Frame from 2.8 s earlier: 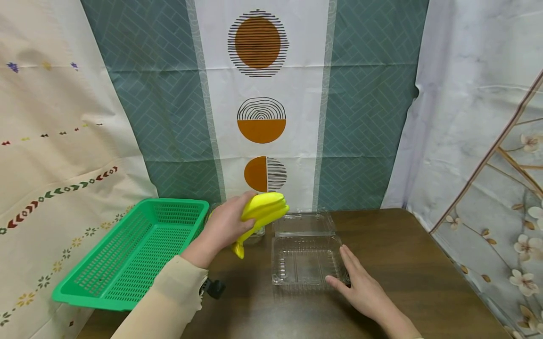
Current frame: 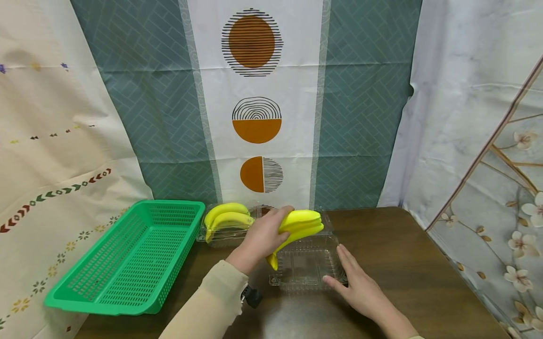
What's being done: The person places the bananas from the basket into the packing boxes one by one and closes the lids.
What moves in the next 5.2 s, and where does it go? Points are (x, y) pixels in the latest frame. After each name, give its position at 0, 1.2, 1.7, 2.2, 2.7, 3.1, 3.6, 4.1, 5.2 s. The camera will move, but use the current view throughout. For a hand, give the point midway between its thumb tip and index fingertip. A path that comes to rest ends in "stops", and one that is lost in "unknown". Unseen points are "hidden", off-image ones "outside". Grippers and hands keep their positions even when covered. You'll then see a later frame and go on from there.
bunch of yellow bananas: (296, 227) (305, 235) (306, 239) (307, 243) (308, 245) stops
left hand: (290, 222) (298, 232) (300, 235) (301, 239) (302, 242) (303, 243) (303, 244) (303, 245) (306, 248)

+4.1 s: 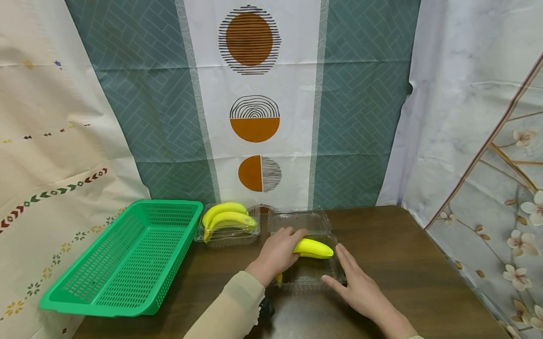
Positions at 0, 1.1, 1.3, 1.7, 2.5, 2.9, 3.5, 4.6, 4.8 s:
left hand: (302, 245) (305, 248) (305, 248) (302, 241) (283, 232) (280, 231) stops

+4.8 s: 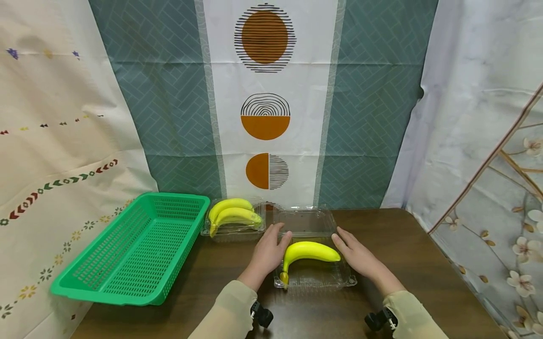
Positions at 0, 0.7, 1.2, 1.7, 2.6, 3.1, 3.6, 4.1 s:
clear plastic clamshell box: (311, 259) (312, 253) (313, 251) (314, 249) stops
left hand: (285, 229) (285, 226) (283, 223) (281, 219) (278, 216) stops

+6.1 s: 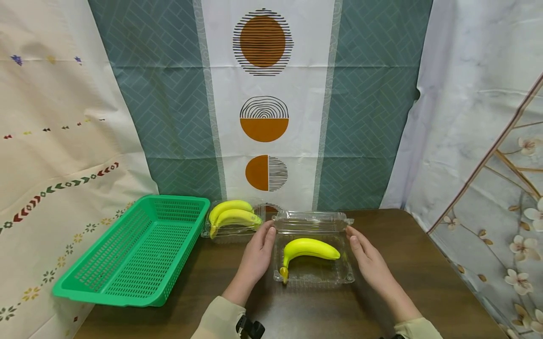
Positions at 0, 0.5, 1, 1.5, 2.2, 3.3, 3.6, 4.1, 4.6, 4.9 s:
left hand: (271, 225) (272, 227) (272, 230) (273, 234) (273, 242) (278, 248) (279, 249) stops
right hand: (348, 232) (349, 236) (350, 238) (353, 242) (354, 245) (351, 249) (348, 251) (345, 255) stops

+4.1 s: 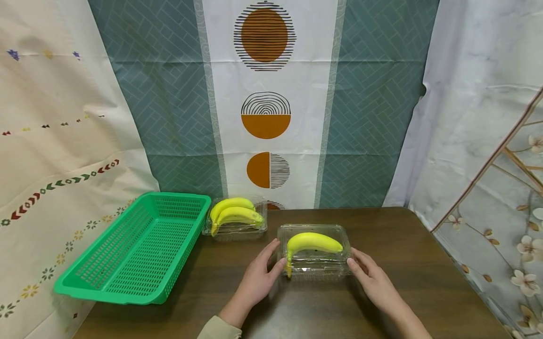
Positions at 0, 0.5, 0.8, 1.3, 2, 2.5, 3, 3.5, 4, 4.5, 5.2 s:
left hand: (281, 250) (279, 251) (278, 252) (277, 264) (278, 268) (277, 271) stops
right hand: (348, 254) (346, 256) (347, 258) (348, 261) (348, 268) (349, 271) (350, 273) stops

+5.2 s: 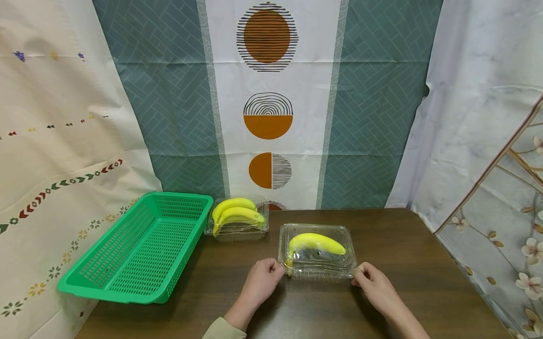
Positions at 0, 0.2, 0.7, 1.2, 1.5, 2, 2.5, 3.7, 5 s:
left hand: (277, 276) (277, 276) (276, 274) (277, 273) (275, 268) (274, 260) (275, 256) (297, 259) (311, 274)
right hand: (355, 277) (355, 276) (353, 274) (351, 268) (354, 264) (354, 262) (354, 260) (342, 264) (334, 277)

